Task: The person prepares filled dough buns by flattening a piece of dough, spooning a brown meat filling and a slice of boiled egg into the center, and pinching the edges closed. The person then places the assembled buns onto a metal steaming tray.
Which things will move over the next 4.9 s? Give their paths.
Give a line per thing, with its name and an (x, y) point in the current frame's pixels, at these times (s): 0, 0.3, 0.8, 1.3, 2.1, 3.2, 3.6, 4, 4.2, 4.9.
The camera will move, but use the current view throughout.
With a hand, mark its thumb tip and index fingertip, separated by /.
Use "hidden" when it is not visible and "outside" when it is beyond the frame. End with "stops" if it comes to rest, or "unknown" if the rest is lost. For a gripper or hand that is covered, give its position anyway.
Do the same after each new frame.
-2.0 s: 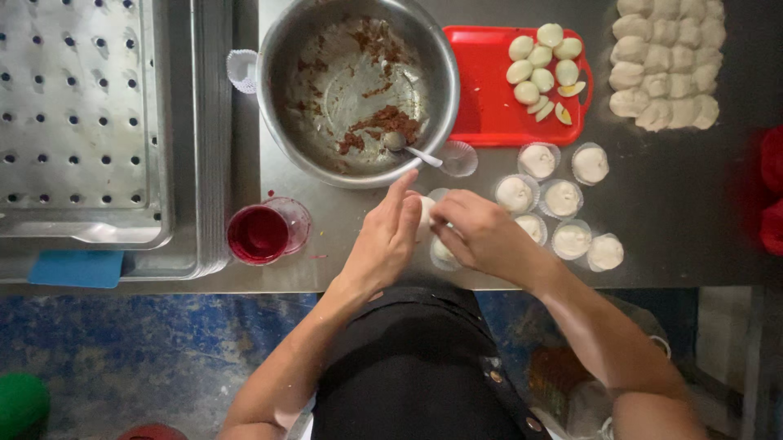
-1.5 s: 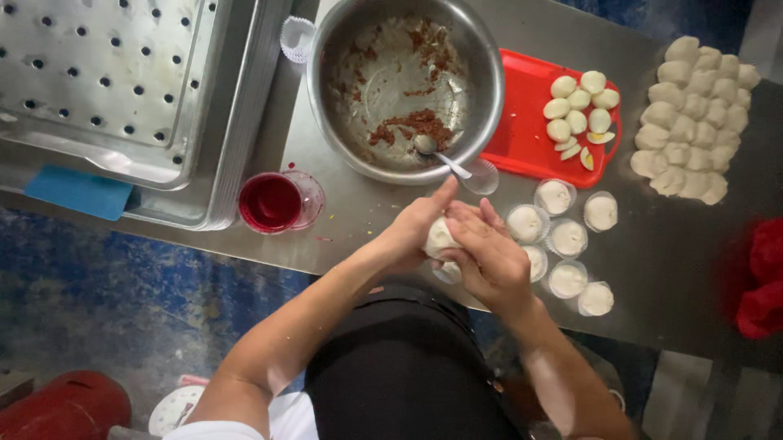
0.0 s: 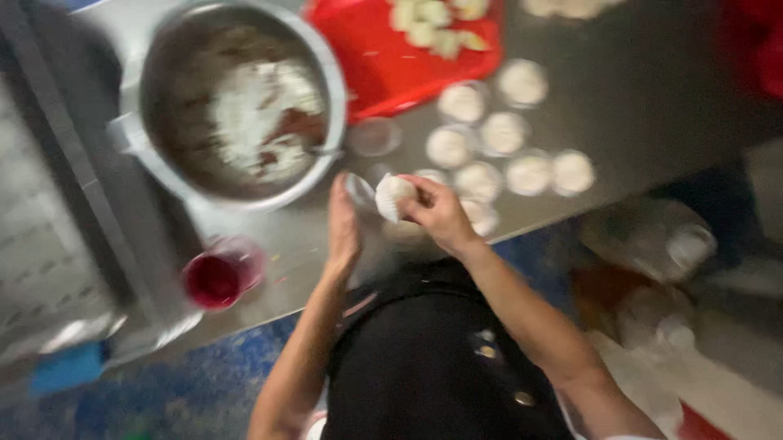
white filled bun: (394, 196) (547, 158) (598, 202) (591, 171) (14, 180) hidden hidden hidden hidden hidden
white filled bun: (571, 172) (571, 172) (571, 172) (576, 148) outside outside stops
white filled bun: (480, 218) (480, 218) (495, 214) (478, 203) outside hidden hidden hidden hidden hidden
white filled bun: (450, 147) (450, 147) (450, 147) (450, 147) (450, 147) (450, 147) (450, 147) (409, 133) (412, 141) (18, 268)
white filled bun: (529, 174) (529, 174) (529, 174) (529, 174) (529, 174) (529, 174) (529, 174) (491, 145) (474, 148) (269, 186)
white filled bun: (503, 133) (503, 133) (503, 133) (503, 133) (503, 133) (503, 133) (503, 133) (503, 133) (454, 129) (216, 178)
left hand: (341, 192)/(343, 174) (370, 197)/(368, 178) (507, 248)/(502, 225) (492, 241)/(484, 220) outside outside (179, 264)/(205, 242) (431, 161)/(426, 147) (438, 164)/(429, 153) outside/(29, 264)
right hand: (401, 202)/(397, 180) (540, 171)/(566, 148) (584, 202)/(612, 191) (568, 165)/(592, 141) (15, 179)/outside outside (444, 176)/(468, 152) (472, 156)/(500, 127) (452, 161)/(472, 113) (258, 199)/(230, 138)

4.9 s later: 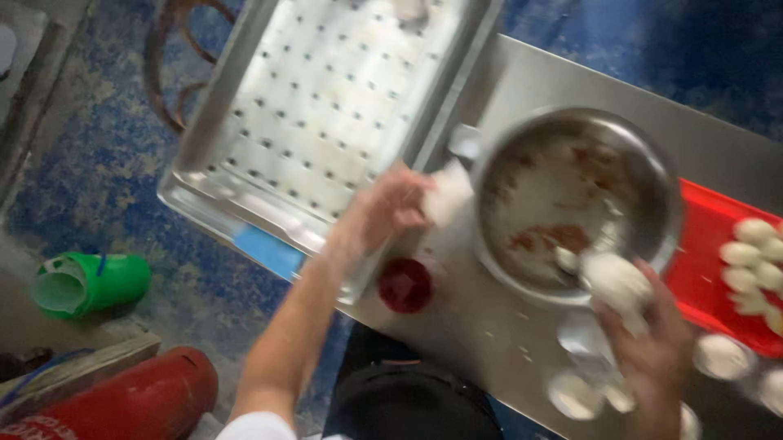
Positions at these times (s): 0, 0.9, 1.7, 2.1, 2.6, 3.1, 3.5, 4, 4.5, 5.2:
white filled bun: (447, 193) (227, 31) stops
white filled bun: (634, 318) (292, 20) hidden hidden hidden (307, 81) stops
white filled bun: (615, 281) (332, 68) hidden hidden hidden (351, 89) stops
white filled bun: (575, 395) (575, 395) (575, 395) (516, 370) (515, 389) (307, 195) (251, 96) (260, 107) stops
white filled bun: (627, 384) (627, 384) (627, 384) (622, 367) (622, 369) (439, 242) (268, 122) (238, 84) (256, 95) (280, 111)
white filled bun: (722, 357) (722, 357) (722, 357) (722, 357) (657, 348) (529, 261) (405, 183) (284, 108) (334, 139) (334, 139)
white filled bun: (773, 391) (773, 391) (773, 391) (773, 391) (773, 391) (773, 391) (773, 391) (773, 391) (773, 391) (641, 424)
white filled bun: (618, 395) (618, 395) (618, 395) (618, 395) (618, 395) (618, 395) (618, 395) (618, 395) (618, 395) (553, 352)
left hand: (405, 177)/(430, 186) (320, 37)/(323, 26) (470, 246)/(492, 240) (507, 419)/(516, 396) (510, 419)/(511, 409) (315, 211)/(328, 208) (255, 103)/(266, 102) (251, 105)/(256, 96) (451, 300)/(467, 294) (540, 403)/(547, 383)
right hand: (599, 307)/(639, 267) (330, 97)/(343, 47) (579, 415)/(624, 401) (600, 356)/(639, 360) (629, 342)/(658, 341) (490, 268)/(519, 240) (284, 153)/(276, 100) (273, 143)/(292, 91) (655, 387)/(686, 391) (620, 414)/(647, 416)

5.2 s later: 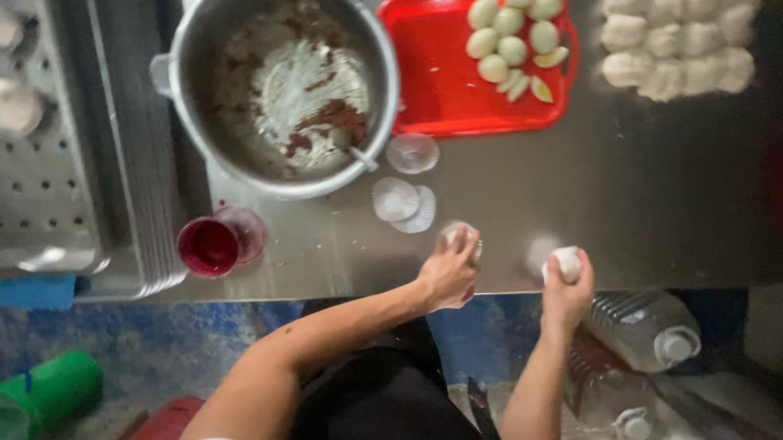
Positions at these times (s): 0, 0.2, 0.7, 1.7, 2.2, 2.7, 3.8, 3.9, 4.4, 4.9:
white filled bun: (564, 263) (561, 255) (177, 235) (35, 206) (78, 202) (165, 205) (108, 211) (100, 206) (110, 183) outside
white filled bun: (459, 238) (474, 263) (107, 290) (65, 248) (70, 271) (70, 271) (70, 271) (70, 271) (65, 241) (8, 272)
left hand: (468, 293)/(469, 270) (483, 284)/(485, 272) (152, 307)/(164, 284) (119, 246)/(104, 226) (33, 195)/(52, 184) (97, 209)/(124, 195) (38, 222)/(73, 211) (39, 221)/(74, 209) (87, 239)/(105, 231) (63, 268)/(36, 241)
right hand: (550, 259)/(577, 247) (562, 247)/(584, 234) (201, 238)/(196, 193) (89, 226)/(56, 177) (250, 312)/(246, 283) (162, 280)/(153, 260) (93, 216)/(97, 211) (92, 219)/(85, 201) (120, 202)/(116, 165) (49, 284)/(65, 210)

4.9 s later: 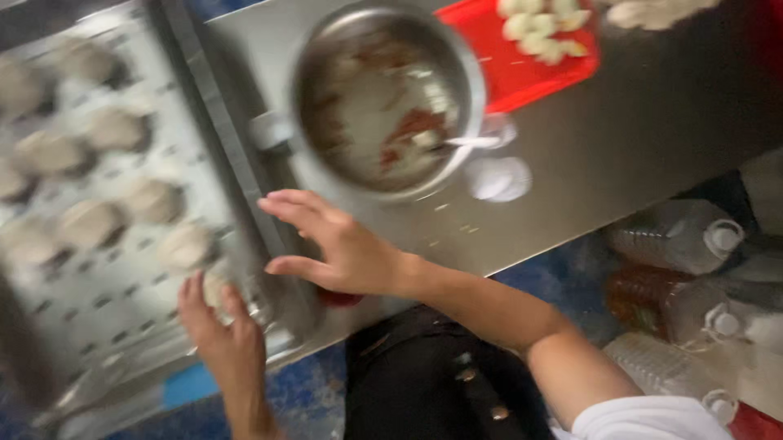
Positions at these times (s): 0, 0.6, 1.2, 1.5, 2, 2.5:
white filled bun: (217, 291) hidden hidden hidden hidden (258, 287)
piece of dough: (626, 15) (626, 15) (626, 15) (613, 31) (578, 110) (557, 237)
piece of dough: (658, 16) (658, 16) (658, 16) (679, 11) (691, 85) (577, 148)
left hand: (237, 287)/(207, 270) (761, 197)/(759, 187) (676, 79)/(671, 80) (643, 19)/(619, 16) (566, 105)/(551, 112) (495, 196)/(525, 147)
right hand: (285, 268)/(277, 201) (629, 50)/(643, 32) (634, 43)/(653, 13) (650, 23)/(647, 21) (682, 103)/(674, 97) (562, 239)/(555, 215)

